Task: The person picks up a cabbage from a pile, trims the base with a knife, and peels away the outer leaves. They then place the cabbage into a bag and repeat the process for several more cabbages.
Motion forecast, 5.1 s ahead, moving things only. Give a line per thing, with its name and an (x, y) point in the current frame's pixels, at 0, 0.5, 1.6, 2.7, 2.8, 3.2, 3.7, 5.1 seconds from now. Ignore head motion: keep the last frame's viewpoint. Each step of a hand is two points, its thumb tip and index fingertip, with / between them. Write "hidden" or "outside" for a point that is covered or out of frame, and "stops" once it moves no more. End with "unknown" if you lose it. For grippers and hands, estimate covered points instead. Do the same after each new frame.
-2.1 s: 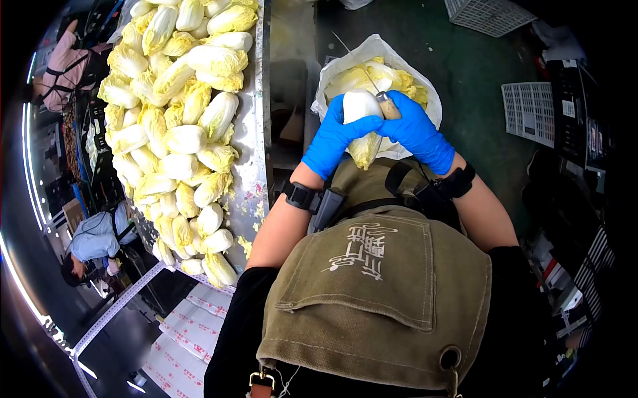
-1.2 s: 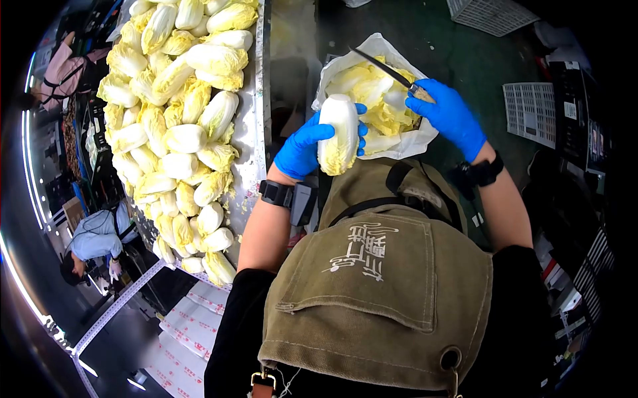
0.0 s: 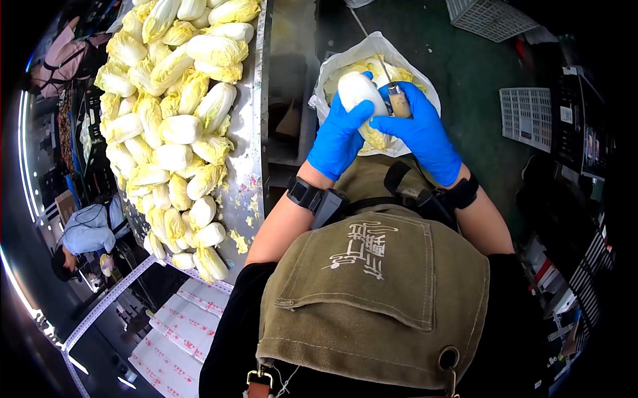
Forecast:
knife with wooden handle: (389, 78) (389, 80) (376, 83) (372, 124) (374, 126) (400, 93) (383, 112) (381, 117)
small napa cabbage: (363, 105) (371, 121) (359, 116) (348, 130) (350, 129) (351, 121) (359, 115) (358, 122)
left hand: (368, 105)/(364, 78) (377, 118)/(368, 93) (362, 112)/(358, 87) (368, 140)/(368, 108) (371, 145)/(369, 110) (352, 121)/(354, 91) (385, 135)/(375, 97) (380, 127)/(374, 99)
right hand: (376, 119)/(384, 89) (384, 121)/(384, 107) (372, 126)/(375, 104) (393, 145)/(405, 132) (395, 143)/(407, 131) (415, 120)/(426, 118) (404, 132)/(419, 124) (404, 138)/(417, 131)

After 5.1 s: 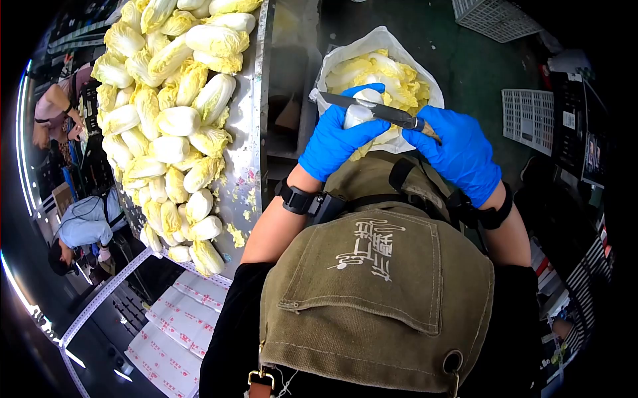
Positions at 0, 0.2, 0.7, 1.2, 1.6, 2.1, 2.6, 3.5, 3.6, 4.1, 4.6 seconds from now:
knife with wooden handle: (387, 113) (386, 115) (431, 65) (370, 69) (308, 76) (236, 94) (182, 118) (374, 93) (355, 112) (386, 140) (399, 126)
small napa cabbage: (363, 118) (361, 118) (347, 113) (173, 118) (77, 73) hidden hidden hidden hidden hidden hidden
large leafy napa cabbage: hidden hidden hidden hidden hidden (132, 182) (129, 188) (291, 132) (313, 136) (360, 148) (368, 142)
left hand: (386, 124)/(379, 95) (383, 127)/(376, 96) (310, 80)/(353, 69) (154, 132)/(164, 115) (86, 65)/(85, 68) (128, 184)/(132, 188) (125, 192)/(124, 196) (300, 142)/(308, 98) (323, 142)/(323, 97) (376, 160)/(369, 122) (383, 149)/(376, 120)
right hand: (409, 136)/(423, 130) (410, 133)/(421, 128) (424, 102)/(430, 109) (372, 105)/(374, 107) (340, 108)/(345, 114) (248, 121)/(255, 125) (190, 147)/(194, 141) (350, 108)/(363, 95) (371, 137)/(390, 128) (409, 152)/(422, 153) (417, 136)/(424, 137)

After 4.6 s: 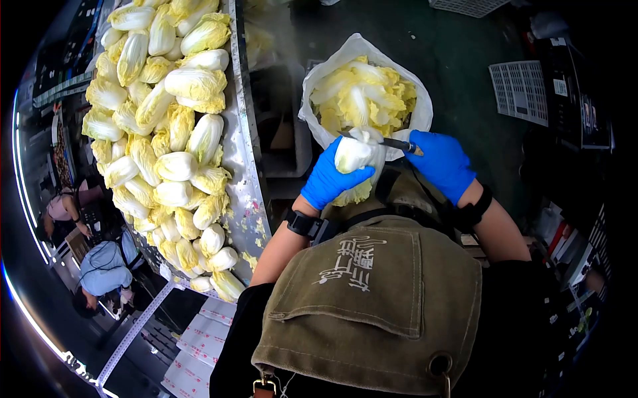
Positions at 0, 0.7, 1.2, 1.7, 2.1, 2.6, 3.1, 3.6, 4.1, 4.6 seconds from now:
knife with wooden handle: (387, 142) (387, 124) (390, 125) (393, 114) (403, 93) (431, 83) (399, 84) (372, 71) (379, 69) (380, 62)
large leafy napa cabbage: (358, 167) (357, 145) (354, 143) (343, 120) (367, 128) (365, 114) (342, 113) (346, 119) (357, 114) (363, 104)
left hand: (373, 172)/(363, 143) (368, 144)/(361, 121) (367, 140)/(359, 120) (355, 126)/(348, 98) (382, 150)/(367, 101) (380, 131)/(361, 94) (336, 102)/(337, 94) (337, 112)/(342, 98) (335, 102)/(344, 94) (366, 102)/(358, 82)
right hand: (407, 150)/(414, 148) (398, 130)/(403, 131) (394, 128)/(397, 131) (407, 129)/(414, 134) (383, 143)/(385, 111) (399, 124)/(405, 99) (391, 102)/(392, 95) (362, 104)/(360, 89) (369, 103)/(368, 88) (374, 103)/(371, 78)

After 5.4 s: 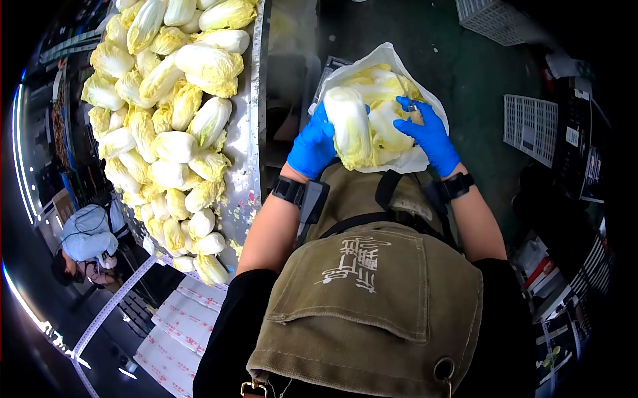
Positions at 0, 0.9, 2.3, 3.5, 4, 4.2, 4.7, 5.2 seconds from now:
knife with wooden handle: (407, 98) (453, 82) (412, 92) (400, 90) (363, 83) (368, 86) (419, 86) (400, 82)
large leafy napa cabbage: (349, 125) (353, 104) (358, 121) (374, 127) (341, 127) (328, 142) (332, 130) (353, 130)
left hand: (332, 120)/(350, 96) (351, 101)/(350, 79) (374, 142)/(359, 94) (393, 152)/(378, 96) (337, 141)/(340, 93) (316, 153)/(334, 106) (319, 120)/(331, 92) (366, 150)/(351, 95)
right hand: (398, 123)/(402, 103) (420, 102)/(420, 94) (400, 120)/(406, 98) (385, 142)/(397, 101) (348, 141)/(359, 102) (344, 148)/(352, 114) (394, 130)/(398, 111) (378, 134)/(385, 105)

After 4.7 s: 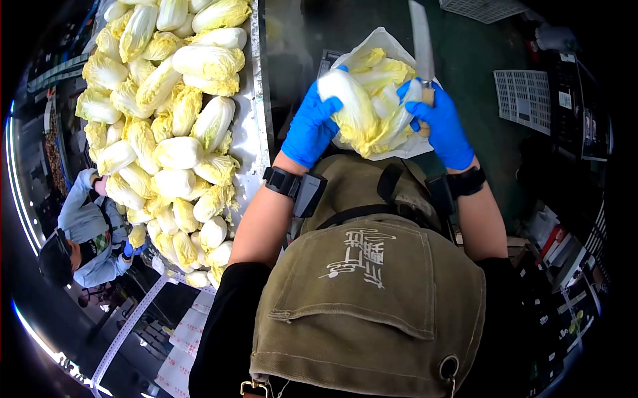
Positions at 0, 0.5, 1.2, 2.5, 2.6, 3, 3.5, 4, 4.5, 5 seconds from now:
knife with wooden handle: (425, 60) (409, 55) (416, 62) (430, 54) (434, 52) (430, 57) (432, 64) (453, 63) (460, 66) (444, 60)
large leafy napa cabbage: (349, 109) (370, 106) (369, 104) (399, 105) (402, 104) (409, 107) (409, 111) (420, 99) (427, 97) (419, 105)
left hand: (336, 99)/(341, 74) (387, 123)/(363, 73) (371, 117)/(363, 73) (398, 119)/(392, 77) (400, 116)/(393, 79) (404, 119)/(395, 88) (400, 116)/(400, 85) (371, 80)/(379, 68) (386, 106)/(364, 69) (397, 88)/(399, 70)
right hand: (408, 104)/(407, 87) (396, 107)/(397, 79) (410, 93)/(409, 80) (416, 109)/(408, 82) (419, 109)/(410, 80) (419, 118)/(410, 82) (420, 121)/(413, 87) (435, 107)/(428, 80) (443, 103)/(440, 79) (421, 115)/(424, 81)

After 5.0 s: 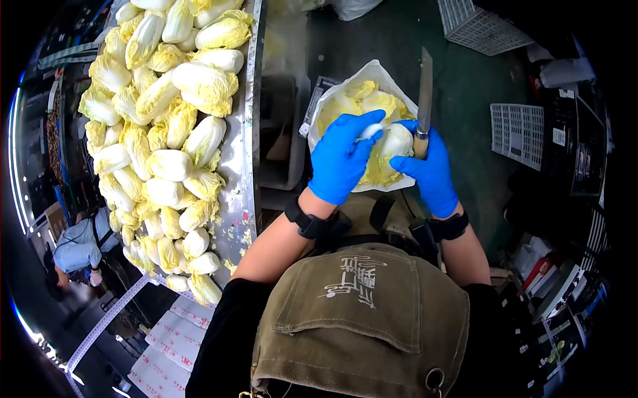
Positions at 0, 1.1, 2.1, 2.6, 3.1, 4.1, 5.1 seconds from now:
knife with wooden handle: (425, 104) (427, 105) (406, 135) (417, 98) (412, 96) (390, 110) (404, 110)
large leafy napa cabbage: (393, 149) (379, 151) (334, 138) (377, 154) (387, 159) (373, 169) (314, 171)
left hand: (373, 132)/(377, 114) (389, 168)/(381, 105) (319, 125)/(330, 93) (381, 173)/(377, 123) (401, 184)/(394, 124) (369, 167)/(375, 130) (294, 140)/(339, 131)
right hand: (393, 159)/(402, 124) (391, 161)/(403, 130) (394, 148)/(401, 132) (387, 161)/(392, 122) (402, 154)/(388, 130) (387, 172)/(385, 138) (391, 136)/(391, 124)

